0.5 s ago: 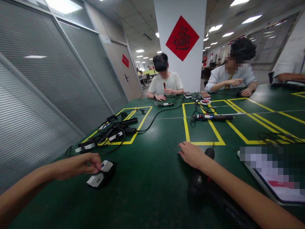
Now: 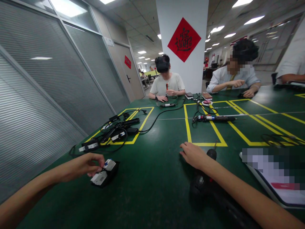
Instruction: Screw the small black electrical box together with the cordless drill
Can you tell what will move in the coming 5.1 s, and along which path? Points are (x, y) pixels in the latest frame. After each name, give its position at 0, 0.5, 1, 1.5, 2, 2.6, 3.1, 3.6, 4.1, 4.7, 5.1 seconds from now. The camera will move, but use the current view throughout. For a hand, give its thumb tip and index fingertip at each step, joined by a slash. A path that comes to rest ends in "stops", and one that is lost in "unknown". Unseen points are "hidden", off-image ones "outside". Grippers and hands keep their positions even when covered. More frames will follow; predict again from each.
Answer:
small black electrical box with white labels: (105, 173) (105, 173) (106, 173) (105, 173) (105, 173) (105, 172) (106, 171) (107, 172) (168, 148) (183, 142) (181, 142)
left hand: (87, 169)/(86, 169) (86, 171)/(86, 170) (87, 176)/(86, 171) (90, 174)/(85, 170) (90, 174)/(85, 167) (89, 176)/(87, 168) (91, 177)/(90, 168) (96, 176)/(92, 169) (153, 153)/(155, 149) (169, 147)/(168, 143) (167, 146)/(167, 141)
right hand: (164, 154)/(164, 151) (164, 154)/(165, 151) (164, 154)/(164, 151) (165, 154)/(165, 152) (165, 154)/(166, 151) (165, 154)/(166, 152) (165, 154)/(166, 152) (165, 155)/(166, 153) (163, 145)/(163, 138) (168, 143)/(166, 137) (169, 142)/(164, 138)

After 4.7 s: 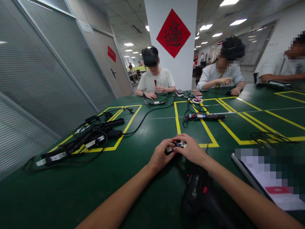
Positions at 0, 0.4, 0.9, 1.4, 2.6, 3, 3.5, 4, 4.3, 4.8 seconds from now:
small black electrical box with white labels: (176, 147) (173, 147) (169, 146) (170, 146) (170, 147) (170, 147) (173, 150) (175, 152) (175, 148) (177, 146)
left hand: (159, 154)/(158, 149) (158, 153)/(157, 147) (158, 152)/(156, 146) (158, 152)/(156, 145) (158, 152)/(157, 146) (158, 151)/(157, 145) (161, 155)/(160, 148) (161, 156)/(163, 144) stops
right hand: (158, 149)/(156, 142) (159, 148)/(154, 143) (159, 150)/(153, 150) (159, 149)/(154, 147) (159, 152)/(154, 149) (159, 152)/(154, 150) (160, 148)/(160, 146) (159, 151)/(159, 152) (159, 148)/(160, 149) (162, 146)/(164, 148)

